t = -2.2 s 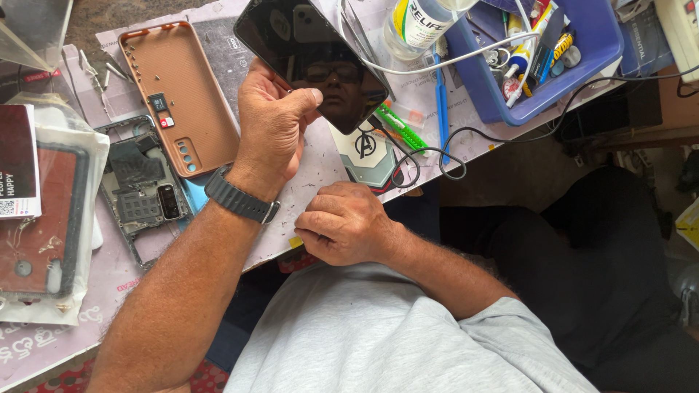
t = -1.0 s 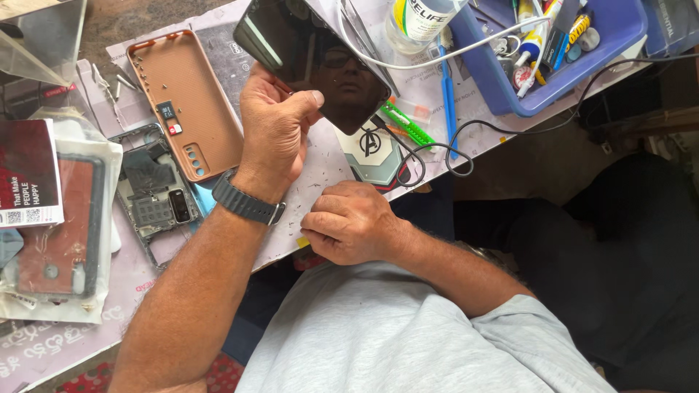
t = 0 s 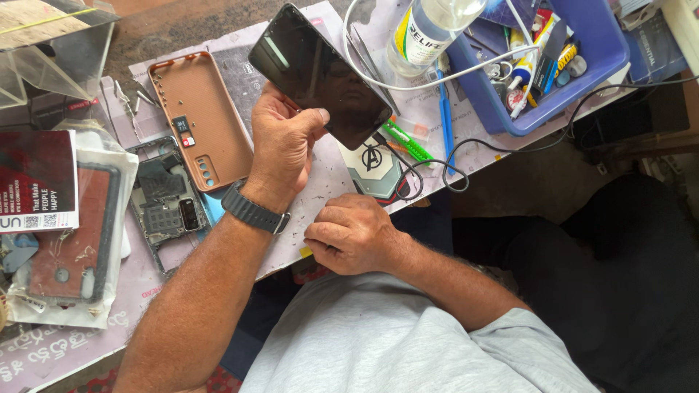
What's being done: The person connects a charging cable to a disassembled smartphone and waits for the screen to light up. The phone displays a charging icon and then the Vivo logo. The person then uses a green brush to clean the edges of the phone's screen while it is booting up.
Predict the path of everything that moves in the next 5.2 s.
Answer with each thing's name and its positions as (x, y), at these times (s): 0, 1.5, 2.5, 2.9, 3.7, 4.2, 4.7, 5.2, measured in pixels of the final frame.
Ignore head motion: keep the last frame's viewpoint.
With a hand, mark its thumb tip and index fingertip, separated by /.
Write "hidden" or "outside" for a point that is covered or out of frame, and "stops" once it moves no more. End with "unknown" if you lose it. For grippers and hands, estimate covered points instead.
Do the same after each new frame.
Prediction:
black Vivo smartphone: (320, 76) (316, 93) (322, 103) (322, 99) (320, 103) (320, 101) stops
left hand: (324, 115)/(306, 80) (314, 104)/(312, 70) (305, 101)/(320, 78) (305, 97)/(319, 75) (310, 98)/(319, 74) (314, 96)/(319, 75) stops
right hand: (308, 238)/(311, 234) (360, 81)/(355, 74) (343, 96)/(337, 94) (340, 94)/(334, 92) (343, 93)/(341, 90) (343, 92)/(342, 88) stops

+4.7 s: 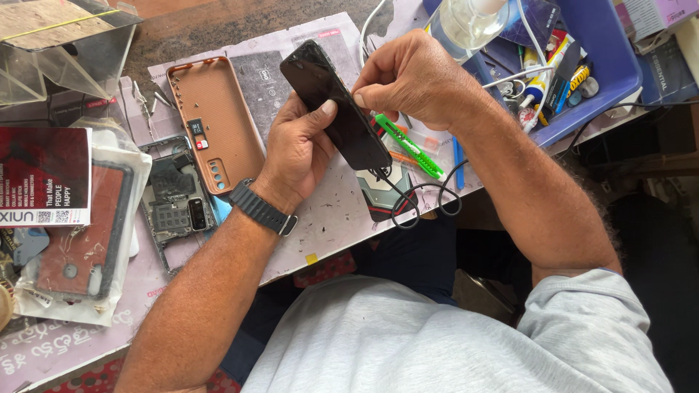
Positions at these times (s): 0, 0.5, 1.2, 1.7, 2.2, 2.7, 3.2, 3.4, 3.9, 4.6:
left hand: (329, 102)/(335, 85) (330, 101)/(335, 86) (317, 94)/(334, 88) stops

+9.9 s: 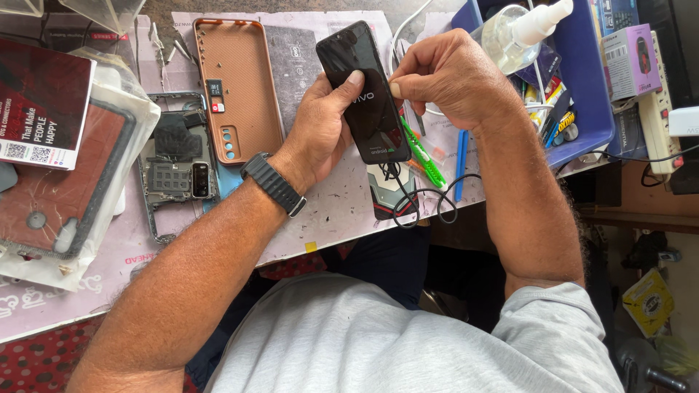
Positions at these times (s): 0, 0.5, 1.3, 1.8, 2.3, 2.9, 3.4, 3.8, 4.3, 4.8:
left hand: (356, 74)/(368, 75) (356, 75)/(368, 75) (354, 72)/(367, 73) (349, 81)/(361, 77) (349, 89)/(364, 83) (347, 83)/(363, 78) stops
right hand: (391, 88)/(394, 85) (392, 88)/(394, 85) (421, 90)/(419, 86) (457, 344)/(393, 337) (578, 370)/(540, 359) (280, 291)/(287, 272) (277, 285)/(287, 268) (278, 280)/(288, 264) (272, 280)/(282, 265) (273, 282)/(283, 266)

